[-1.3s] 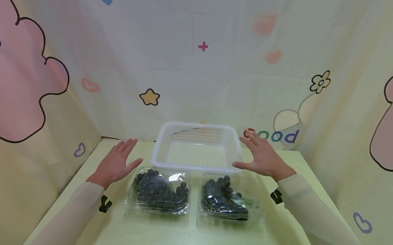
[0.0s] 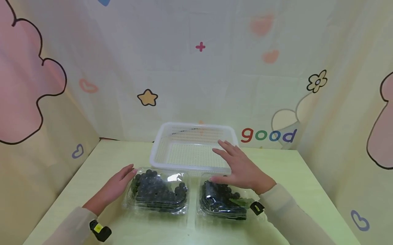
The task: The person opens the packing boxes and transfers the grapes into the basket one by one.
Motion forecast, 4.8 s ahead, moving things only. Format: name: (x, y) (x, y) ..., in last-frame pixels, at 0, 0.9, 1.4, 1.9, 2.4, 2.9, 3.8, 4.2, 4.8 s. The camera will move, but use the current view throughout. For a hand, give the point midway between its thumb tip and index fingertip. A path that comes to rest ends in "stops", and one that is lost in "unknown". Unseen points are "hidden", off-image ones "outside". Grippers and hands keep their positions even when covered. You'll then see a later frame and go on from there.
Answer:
left hand: (142, 164) (139, 176) (140, 180) stops
right hand: (213, 161) (189, 178) (178, 186) (167, 190) (158, 195) (152, 195) (145, 196) (144, 197) (138, 195)

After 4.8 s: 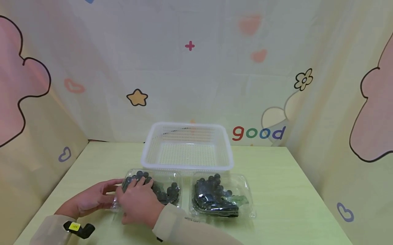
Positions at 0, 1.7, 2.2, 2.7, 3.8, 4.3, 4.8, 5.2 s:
right hand: (129, 197) (125, 200) (126, 200) (126, 197) (159, 196) (164, 197) stops

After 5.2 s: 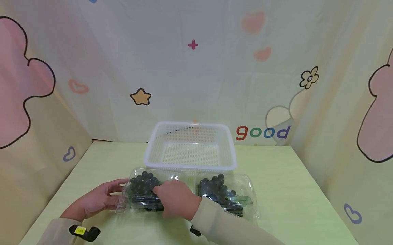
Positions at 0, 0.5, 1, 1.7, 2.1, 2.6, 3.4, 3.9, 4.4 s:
clear plastic clamshell box: (153, 193) (153, 192) (151, 191) (138, 191) (131, 187) (127, 183) (123, 181) (120, 179) (119, 180)
bunch of dark grapes with leaf: (151, 191) (151, 191) (150, 194) (136, 197) (128, 194) (124, 190) (118, 189) (111, 187) (108, 185)
left hand: (136, 185) (136, 185) (133, 192) (117, 186) (112, 178) (105, 173) (104, 182) (100, 176) (101, 172)
right hand: (167, 197) (166, 196) (166, 194) (151, 180) (141, 171) (137, 162) (137, 159) (145, 158) (148, 163)

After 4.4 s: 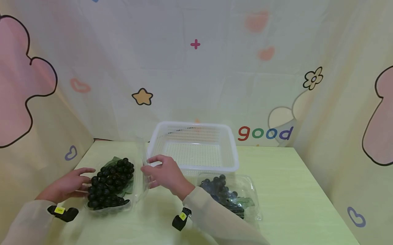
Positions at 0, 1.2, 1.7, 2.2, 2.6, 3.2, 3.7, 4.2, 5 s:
clear plastic clamshell box: (120, 180) (114, 190) (112, 198) (113, 203) (116, 203) stops
bunch of dark grapes with leaf: (109, 185) (94, 190) (89, 194) (89, 196) (91, 195) stops
left hand: (102, 171) (90, 174) stops
right hand: (149, 163) (150, 186) (149, 198) (151, 208) (157, 207) (162, 206) (166, 194) (140, 184) (126, 190)

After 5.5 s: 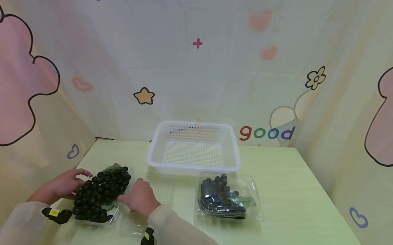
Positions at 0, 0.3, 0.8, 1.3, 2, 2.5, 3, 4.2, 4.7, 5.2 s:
clear plastic clamshell box: (125, 203) (129, 203) (139, 204) (145, 204) stops
bunch of dark grapes with leaf: (100, 193) (106, 194) (115, 194) (120, 195) stops
left hand: (97, 175) (103, 176) (111, 177) (116, 179) (116, 180) (116, 180) stops
right hand: (133, 192) (138, 193) (147, 193) (152, 194) (153, 184) (146, 178) (132, 181) (127, 182) (129, 180) (126, 178)

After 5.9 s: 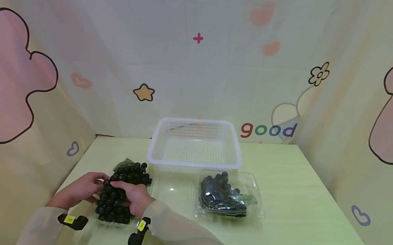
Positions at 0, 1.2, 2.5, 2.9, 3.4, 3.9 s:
bunch of dark grapes with leaf: (121, 191) (120, 187) (132, 157) (149, 139) (167, 130) (177, 135)
right hand: (123, 179) (124, 175) (137, 148) (153, 131) (169, 123) (176, 127)

